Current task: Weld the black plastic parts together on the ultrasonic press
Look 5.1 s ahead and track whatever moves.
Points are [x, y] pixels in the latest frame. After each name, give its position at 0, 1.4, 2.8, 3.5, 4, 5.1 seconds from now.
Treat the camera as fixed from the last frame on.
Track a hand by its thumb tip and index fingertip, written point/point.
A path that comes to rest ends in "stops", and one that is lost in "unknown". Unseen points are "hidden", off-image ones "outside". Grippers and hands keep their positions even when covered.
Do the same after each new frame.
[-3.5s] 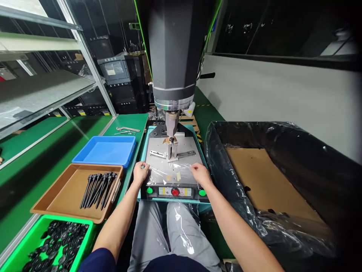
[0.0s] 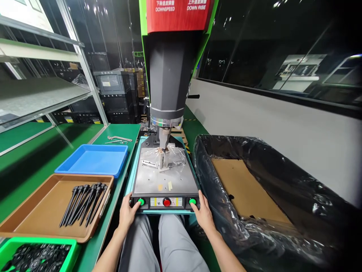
clear plastic film sheet: [165, 160] [164, 163] [167, 226] [167, 212] stops
black plastic stem with round head: [165, 151] [165, 151] [165, 151] [165, 151] [164, 151] [161, 187]
left hand: [138, 201]/[133, 192] [147, 170]/[139, 161] [145, 256]/[148, 248] [138, 246]/[139, 243] [138, 241]/[138, 239] [162, 200]/[163, 199]
right hand: [193, 202]/[199, 190] [178, 170]/[178, 170] [194, 258]/[191, 252] [181, 179]/[181, 172] [164, 150]/[163, 148] [164, 188]/[161, 181]

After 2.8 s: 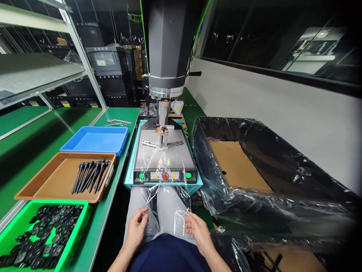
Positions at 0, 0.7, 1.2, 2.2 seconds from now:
clear plastic film sheet: [166, 193] [165, 182] stops
black plastic stem with round head: [164, 131] [164, 131] [163, 131] [160, 159]
left hand: [147, 214]/[149, 209] [141, 209]/[141, 207] [140, 205]/[141, 204] [161, 169]/[162, 169]
right hand: [187, 215]/[185, 211] [179, 154]/[179, 149] [164, 130]/[162, 128] [163, 158]/[160, 154]

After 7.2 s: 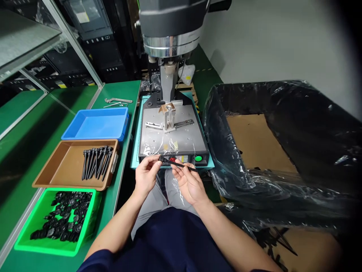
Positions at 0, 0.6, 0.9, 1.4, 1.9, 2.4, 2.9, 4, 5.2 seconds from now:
clear plastic film sheet: [175, 166] [175, 166] [175, 166] [175, 166] [175, 166] [173, 165] [167, 163] [170, 119] [172, 114]
black plastic stem with round head: [176, 164] [169, 120] [171, 117] [168, 114] stops
round black plastic cap: [162, 159] [163, 110] [167, 107] [167, 106] [167, 106] [168, 107] [168, 107] hidden hidden
left hand: [161, 163]/[160, 157] [166, 114]/[163, 110] [168, 108]/[167, 105] [169, 106]/[168, 105] [167, 106]/[167, 106] [147, 142]/[142, 140] [141, 141]/[141, 143] [147, 90]/[144, 93] [155, 107]/[148, 103]
right hand: [185, 166]/[185, 164] [186, 152]/[184, 149] [191, 166]/[187, 162] [192, 169]/[187, 166] [195, 159]/[192, 156] [190, 139]/[194, 140] [184, 137]/[185, 138] [190, 88]/[193, 85] [191, 92]/[193, 93]

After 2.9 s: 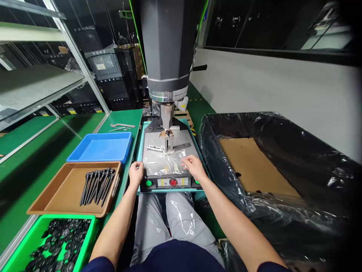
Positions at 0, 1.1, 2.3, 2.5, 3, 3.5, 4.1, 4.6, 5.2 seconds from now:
clear plastic film sheet: [169, 185] [170, 142] [172, 138] [171, 138] [172, 138] [169, 142] stops
left hand: [143, 163]/[143, 164] [150, 118]/[148, 121] [157, 132]/[150, 128] [156, 133]/[150, 129] [158, 132]/[151, 129] [141, 142]/[135, 141] [147, 181]/[141, 174] [147, 183]/[140, 175] [153, 153]/[150, 150]
right hand: [183, 159]/[185, 161] [186, 117]/[188, 115] [187, 120]/[189, 121] [188, 120]/[192, 121] [191, 123]/[194, 127] unknown

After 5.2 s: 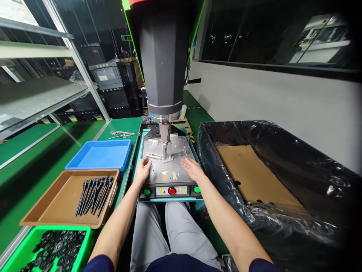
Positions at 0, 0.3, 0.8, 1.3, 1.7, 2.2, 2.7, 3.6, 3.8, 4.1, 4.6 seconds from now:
clear plastic film sheet: [167, 151] [170, 154] [170, 155] [172, 197] [174, 207] [172, 204] stops
black plastic stem with round head: [166, 149] [166, 149] [166, 149] [166, 149] [166, 149] [166, 149] [166, 146] [165, 170] [165, 176] [159, 179] [150, 191]
round black plastic cap: hidden hidden hidden [166, 140] [166, 140] [166, 140] [167, 141] [167, 168] [168, 171] [158, 173] hidden
left hand: [152, 162]/[149, 158] [157, 155]/[156, 156] [151, 155]/[149, 160] [147, 205]/[148, 209] [149, 218]/[150, 222] [152, 219]/[153, 223] [146, 219]/[144, 216] [159, 186]/[158, 176] [164, 185]/[164, 179] [160, 190]/[164, 191] [118, 198]/[120, 197]
right hand: [184, 158]/[185, 158] [188, 159]/[188, 160] [194, 157]/[192, 160] [199, 199]/[196, 200] [198, 213]/[197, 219] [199, 203]/[200, 201] [168, 145]/[168, 139] [163, 174]/[164, 166] [164, 175]/[164, 168] [158, 183]/[157, 184] [153, 190]/[154, 186]

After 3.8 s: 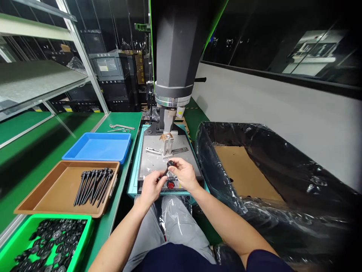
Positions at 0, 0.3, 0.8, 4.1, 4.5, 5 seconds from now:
black plastic stem with round head: [168, 168] [162, 172] [150, 184] hidden hidden hidden
round black plastic cap: [171, 164] [161, 165] hidden hidden hidden hidden
black plastic stem with round head: hidden hidden hidden [186, 215] [149, 208] [158, 205]
round black plastic cap: hidden hidden hidden hidden [119, 216] [146, 198]
left hand: [166, 177]/[167, 172] [163, 181]/[166, 183] [122, 188]/[123, 187] [68, 246]/[70, 245] [123, 222]/[123, 209] [148, 201]/[149, 190]
right hand: [168, 167]/[168, 161] [162, 174]/[160, 175] [157, 181]/[157, 178] [189, 206]/[187, 211] [156, 215]/[153, 218] [166, 209]/[162, 213]

